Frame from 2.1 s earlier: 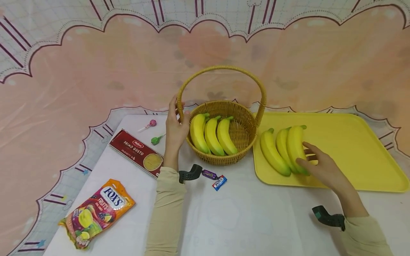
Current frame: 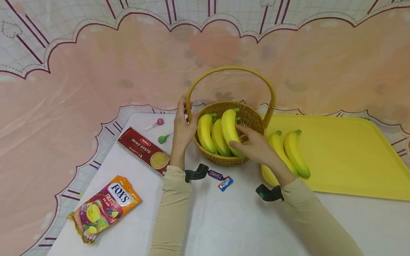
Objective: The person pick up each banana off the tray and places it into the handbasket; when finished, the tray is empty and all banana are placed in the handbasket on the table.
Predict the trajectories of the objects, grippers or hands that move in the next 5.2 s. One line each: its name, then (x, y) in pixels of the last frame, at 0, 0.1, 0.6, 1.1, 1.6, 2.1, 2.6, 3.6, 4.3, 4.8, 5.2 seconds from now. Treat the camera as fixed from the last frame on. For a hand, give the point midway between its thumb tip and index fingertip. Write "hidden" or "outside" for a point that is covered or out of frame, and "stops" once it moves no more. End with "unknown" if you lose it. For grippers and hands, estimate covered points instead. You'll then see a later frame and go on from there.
yellow banana: (229, 131) (226, 131) (216, 131) stops
yellow banana: (293, 153) (293, 153) (293, 153) (293, 153) (293, 153) (293, 153) (293, 153) (287, 151) (274, 150) (263, 146) (246, 136)
right hand: (228, 134) (224, 134) (214, 134) (213, 133) (226, 135) (250, 134) (282, 142) (286, 149) (274, 151) (263, 150) (244, 137)

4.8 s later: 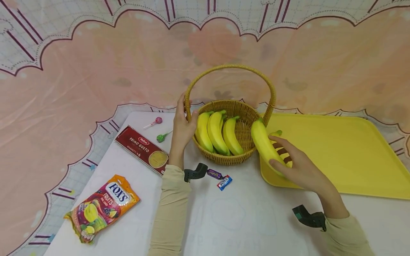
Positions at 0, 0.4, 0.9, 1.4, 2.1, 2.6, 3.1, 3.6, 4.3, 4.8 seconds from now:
yellow banana: (264, 146) (247, 135) (231, 130) stops
yellow banana: (276, 143) (276, 143) (276, 143) (276, 143) (276, 143) (280, 149) (278, 153) (277, 156) (268, 158) (261, 137)
right hand: (264, 149) (244, 136) (227, 128) (226, 128) (263, 139) (275, 151) (274, 157) (273, 160) (266, 158) (257, 135)

